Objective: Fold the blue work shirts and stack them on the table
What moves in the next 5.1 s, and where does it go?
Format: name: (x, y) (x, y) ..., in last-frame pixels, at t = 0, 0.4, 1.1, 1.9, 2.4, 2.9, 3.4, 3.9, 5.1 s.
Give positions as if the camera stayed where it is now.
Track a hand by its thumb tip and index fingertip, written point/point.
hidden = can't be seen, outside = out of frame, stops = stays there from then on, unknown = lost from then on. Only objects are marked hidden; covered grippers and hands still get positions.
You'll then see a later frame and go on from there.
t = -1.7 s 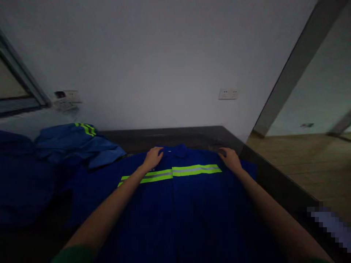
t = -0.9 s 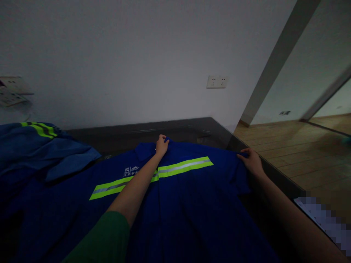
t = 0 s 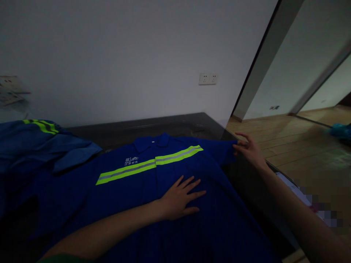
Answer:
blue work shirt with yellow reflective stripes: (160, 205) (160, 205) (160, 207) (159, 195) (161, 196) (162, 200) (163, 210) (166, 207) (167, 202)
left hand: (200, 212)/(207, 193) (198, 213)/(205, 192) (197, 209)/(202, 196) (167, 137)/(166, 132) (167, 135)/(167, 128) (182, 158)/(183, 150) (101, 165)/(103, 158) (61, 185)/(50, 184) (88, 188)/(90, 176)
right hand: (232, 146)/(235, 134) (231, 166)/(230, 164) (241, 159)/(240, 157) (222, 143)/(222, 141) (229, 143)/(228, 137) (216, 166)/(213, 157) (213, 156)/(211, 153) (204, 152)/(206, 147) (204, 152)/(205, 146)

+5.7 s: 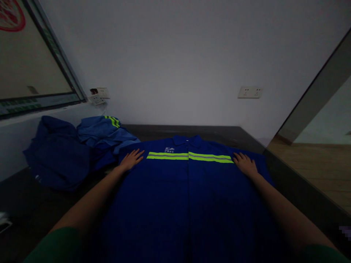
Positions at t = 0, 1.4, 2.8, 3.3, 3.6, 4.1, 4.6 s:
blue work shirt with yellow reflective stripes: (189, 196) (188, 193) (190, 209) (189, 207) (187, 205) (189, 213) (189, 216)
left hand: (142, 157)/(143, 151) (184, 156)/(186, 151) outside outside unknown
right hand: (235, 158)/(235, 154) (185, 151)/(187, 152) outside outside outside outside outside

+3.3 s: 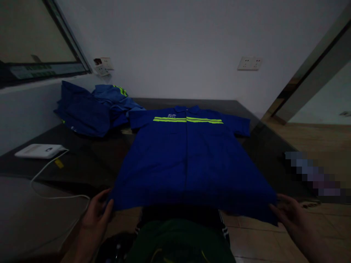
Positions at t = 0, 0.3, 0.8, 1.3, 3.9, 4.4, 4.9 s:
blue work shirt with yellow reflective stripes: (186, 152) (187, 152) (187, 153) (187, 153) (192, 155) (195, 156) (198, 156)
right hand: (271, 202)/(276, 195) (231, 207)/(227, 200) (206, 207)/(192, 200) (199, 197)/(189, 188) unknown

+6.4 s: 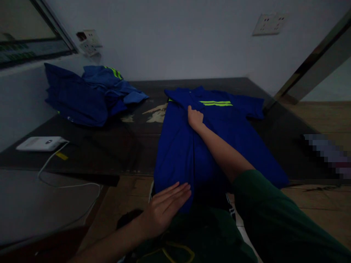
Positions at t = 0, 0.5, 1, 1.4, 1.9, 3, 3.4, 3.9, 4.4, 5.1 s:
blue work shirt with yellow reflective stripes: (202, 140) (202, 141) (200, 136) (196, 126) (196, 123) (198, 124) (198, 126) (198, 128) (198, 130) (199, 131)
left hand: (178, 205)/(193, 194) (188, 182)/(195, 172) (177, 102)/(181, 98) (163, 92)/(169, 87) (174, 87)/(177, 88) (172, 88)/(173, 88) (181, 93)/(180, 87) (185, 105)/(186, 103) (189, 107)/(191, 108) (193, 111)/(192, 111)
right hand: (192, 112)/(190, 108) (193, 105)/(194, 107) (197, 101)/(199, 97) (198, 103)/(196, 100) (201, 96)/(197, 92) (205, 108)/(200, 103) (198, 116)/(193, 112) (194, 109)/(192, 110) (193, 109)/(192, 113) (196, 119)/(193, 116)

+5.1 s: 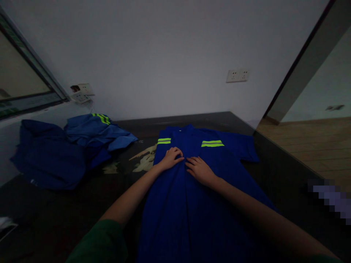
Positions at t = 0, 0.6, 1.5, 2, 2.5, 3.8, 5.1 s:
blue work shirt with yellow reflective stripes: (193, 184) (192, 182) (193, 181) (193, 181) (194, 184) (196, 194) (199, 203)
left hand: (183, 158)/(182, 157) (174, 143)/(175, 139) (171, 137)/(173, 136) (178, 144)/(176, 138) (177, 142)/(176, 136) (183, 166)/(183, 156) (191, 174)/(186, 161)
right hand: (188, 171)/(184, 165) (184, 159)/(182, 158) (183, 155)/(182, 156) (175, 158)/(183, 159) (179, 158)/(184, 151) (188, 209)/(186, 209) outside

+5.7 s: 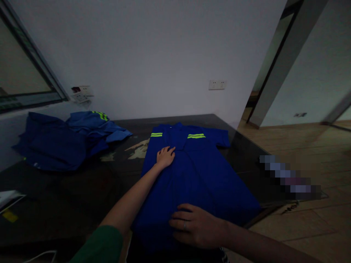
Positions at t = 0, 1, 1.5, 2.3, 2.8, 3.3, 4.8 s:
blue work shirt with yellow reflective stripes: (182, 172) (177, 172) (181, 170) (166, 173) (163, 173) (163, 173) (164, 178)
left hand: (174, 152)/(175, 147) (172, 142)/(171, 138) (214, 143)/(217, 141) (157, 139)/(155, 135) (156, 142)/(156, 139) (157, 139)/(156, 139) (173, 150)/(169, 156)
right hand: (178, 239)/(175, 236) (219, 197)/(214, 194) (248, 211)/(243, 215) (185, 232)/(174, 221) (179, 240)/(168, 239) (175, 252)/(167, 248) (184, 156)/(186, 159)

